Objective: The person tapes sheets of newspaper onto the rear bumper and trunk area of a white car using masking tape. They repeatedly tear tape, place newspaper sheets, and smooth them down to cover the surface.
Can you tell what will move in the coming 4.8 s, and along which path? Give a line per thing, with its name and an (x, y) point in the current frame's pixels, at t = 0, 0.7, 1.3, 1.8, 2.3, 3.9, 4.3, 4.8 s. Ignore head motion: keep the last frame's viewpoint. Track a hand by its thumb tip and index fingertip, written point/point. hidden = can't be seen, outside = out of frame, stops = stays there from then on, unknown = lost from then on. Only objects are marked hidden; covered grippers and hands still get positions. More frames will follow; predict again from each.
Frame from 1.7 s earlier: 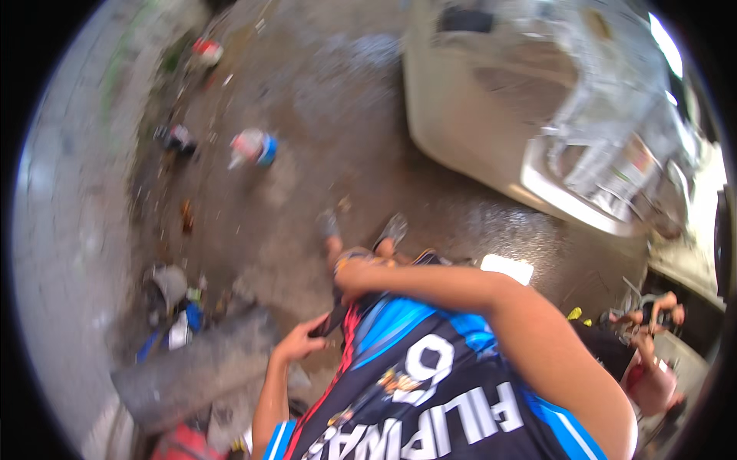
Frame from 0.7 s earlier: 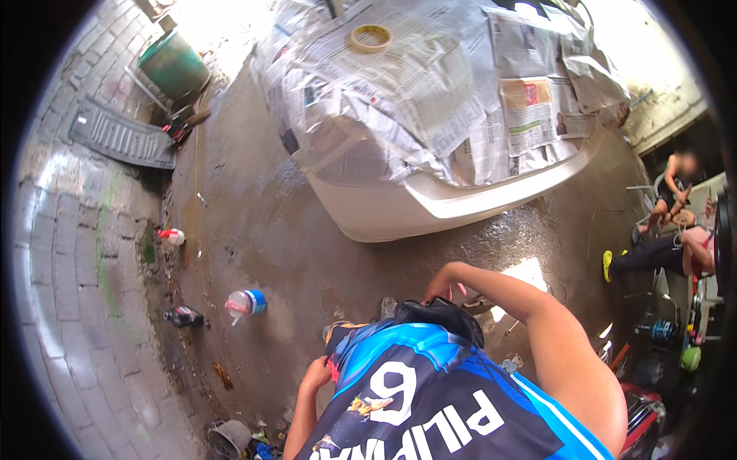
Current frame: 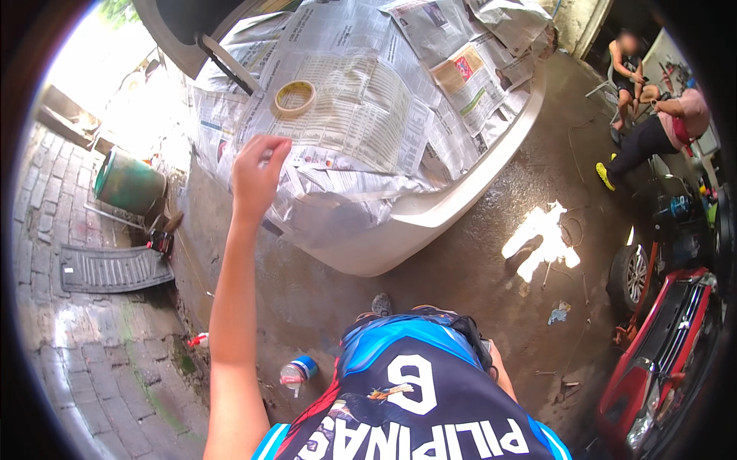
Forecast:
masking tape roll: (295, 99) (307, 132) (492, 303) (568, 289) (512, 340) (570, 183) (582, 133) (595, 64)
left hand: (283, 146)/(284, 142) (278, 154)/(289, 155) (475, 320)/(486, 309) (568, 293)/(573, 290) (513, 342)/(517, 335) (565, 196)/(562, 187) (578, 131)/(574, 136) (593, 61)/(590, 55)
right hand: (487, 337)/(477, 344) (496, 357)/(492, 356) (497, 296)/(491, 284) (550, 274)/(538, 275) (529, 306)/(530, 309) (592, 249)/(587, 253) (597, 153)/(592, 149) (596, 74)/(595, 76)

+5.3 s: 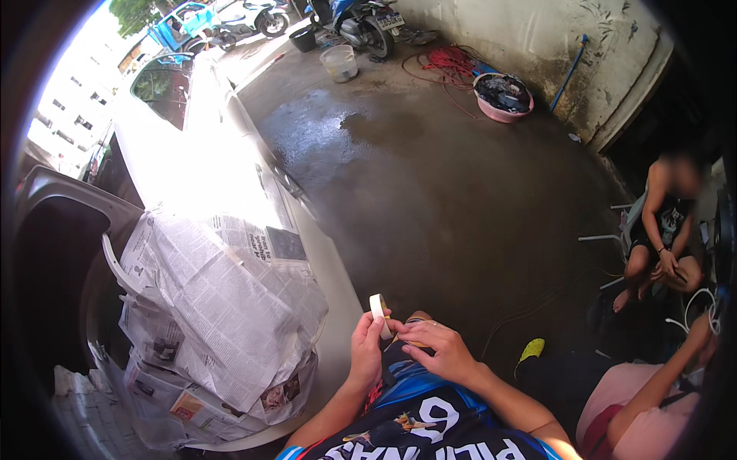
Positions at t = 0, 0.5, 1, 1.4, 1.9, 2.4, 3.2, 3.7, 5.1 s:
masking tape roll: (380, 315) (401, 149) (360, 68) (310, 81) (275, 94) (275, 70) (277, 39) (276, 27) (275, 38)
left hand: (377, 318)/(393, 317) (390, 157)/(407, 154) (351, 68)/(360, 66) (311, 153)/(308, 162) (273, 93)/(277, 93) (277, 94)/(282, 95) (274, 39)/(276, 40) (275, 23)/(272, 24) (280, 33)/(275, 37)
right hand: (405, 350)/(402, 336) (410, 144)/(403, 132) (361, 70)/(359, 76) (324, 41)/(323, 45) (323, 37)/(325, 40) (306, 42)/(309, 46) (297, 40)/(299, 46) (276, 29)/(277, 33) (275, 34)/(273, 36)

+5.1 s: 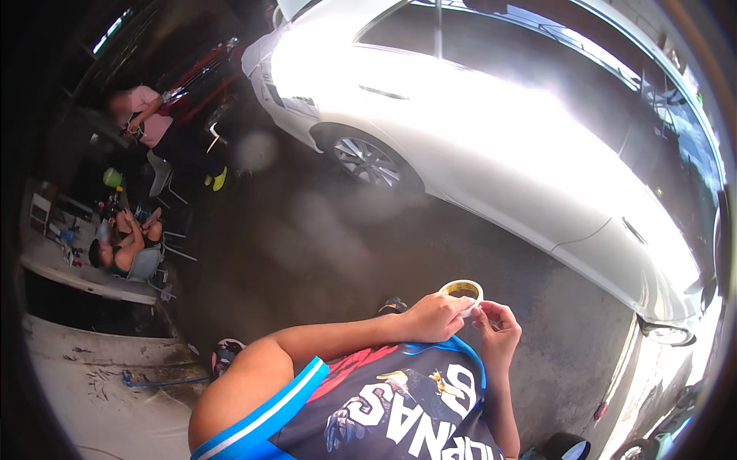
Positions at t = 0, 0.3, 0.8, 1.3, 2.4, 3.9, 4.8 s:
masking tape roll: (462, 294) (349, 237) (280, 224) (228, 166) (209, 114) (247, 53) (291, 15)
left hand: (459, 317)/(471, 304) (356, 254)/(363, 239) (287, 230)/(289, 219) (236, 166)/(233, 159) (208, 119)/(212, 112) (242, 56)/(247, 53) (289, 18)/(293, 17)
right hand: (476, 310)/(480, 306) (367, 242)/(370, 239) (294, 220)/(292, 215) (240, 160)/(238, 159) (213, 112)/(214, 110) (247, 54)/(249, 54) (292, 15)/(293, 14)

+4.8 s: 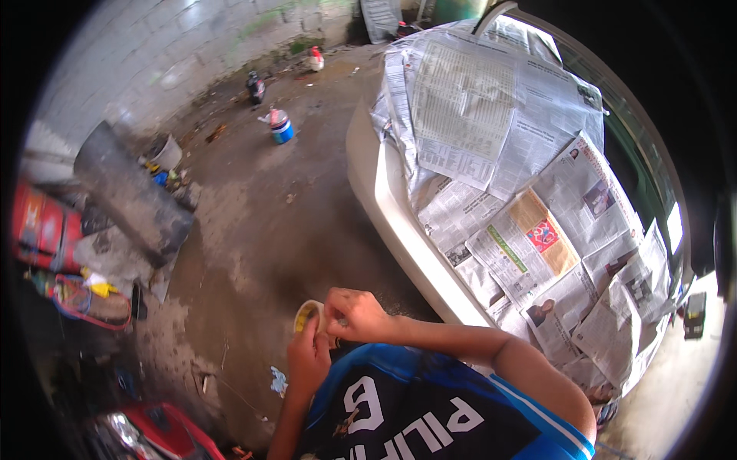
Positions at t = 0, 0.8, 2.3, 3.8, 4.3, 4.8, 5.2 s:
masking tape roll: (309, 319) (273, 151) (284, 45) outside outside (382, 15) (373, 19)
business newspaper sheet: hidden hidden hidden outside (397, 8) (387, 17) (380, 21)
left hand: (321, 334)/(322, 318) (267, 167)/(280, 163) (279, 50)/(284, 50) (361, 7)/outside (375, 8)/outside (370, 16)/(372, 15) (358, 16)/(367, 18)
right hand: (328, 318)/(330, 312) (278, 164)/(286, 160) (449, 22)/(455, 22) outside outside (379, 19)/(386, 27) (363, 19)/(372, 31)

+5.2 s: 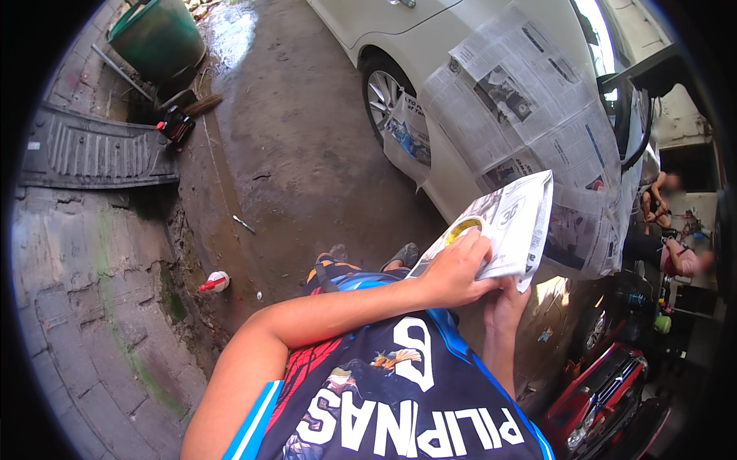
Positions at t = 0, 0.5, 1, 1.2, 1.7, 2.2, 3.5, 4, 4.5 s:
masking tape roll: (464, 233) (466, 229) (469, 223) (473, 244) (478, 275) (441, 241) hidden hidden hidden
business newspaper sheet: (501, 228) (512, 251) (555, 292) (559, 319) (559, 315) (565, 293) (463, 226) (494, 227) (529, 259)
folded lifestyle newspaper section: hidden (473, 210) (496, 252) (517, 282) (516, 314) (490, 266) (335, 246) (301, 223) outside
left hand: (496, 276)/(488, 254) (447, 194)/(455, 203) (462, 246)/(474, 233) (467, 279)/(489, 269) (477, 311)/(497, 300) (453, 265)/(458, 252) (277, 221)/(287, 213) (250, 228)/(257, 221) outside
right hand: (509, 267)/(513, 250) (534, 258)/(543, 245) (607, 279)/(607, 283) (609, 305)/(613, 307) (618, 325)/(618, 319) (639, 303)/(649, 294) (516, 214)/(525, 200) (602, 254)/(605, 248) (595, 295)/(599, 299)

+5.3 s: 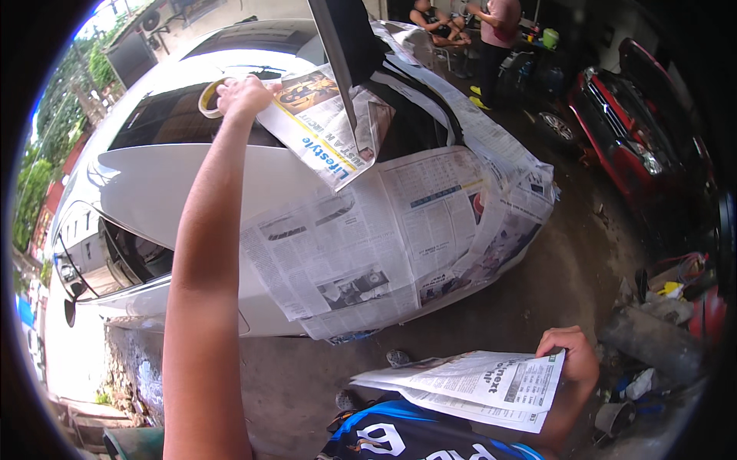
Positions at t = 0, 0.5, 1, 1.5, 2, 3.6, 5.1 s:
masking tape roll: (214, 99) outside hidden hidden hidden hidden (213, 355)
business newspaper sheet: (478, 386) (387, 415) (289, 418) (326, 442) (305, 421) (301, 358) (291, 328)
folded lifestyle newspaper section: (326, 121) (213, 310) hidden hidden hidden hidden hidden
left hand: (267, 84)/(247, 81) outside (301, 431)/(309, 424) (295, 446)/(295, 434) (226, 443)/(229, 440) unknown
right hand: (534, 364)/(539, 357) (415, 431)/(420, 411) (307, 434)/(312, 429) (344, 452)/(348, 445) (395, 458)/(397, 455) (313, 350)/(308, 340) (291, 338)/(300, 330)

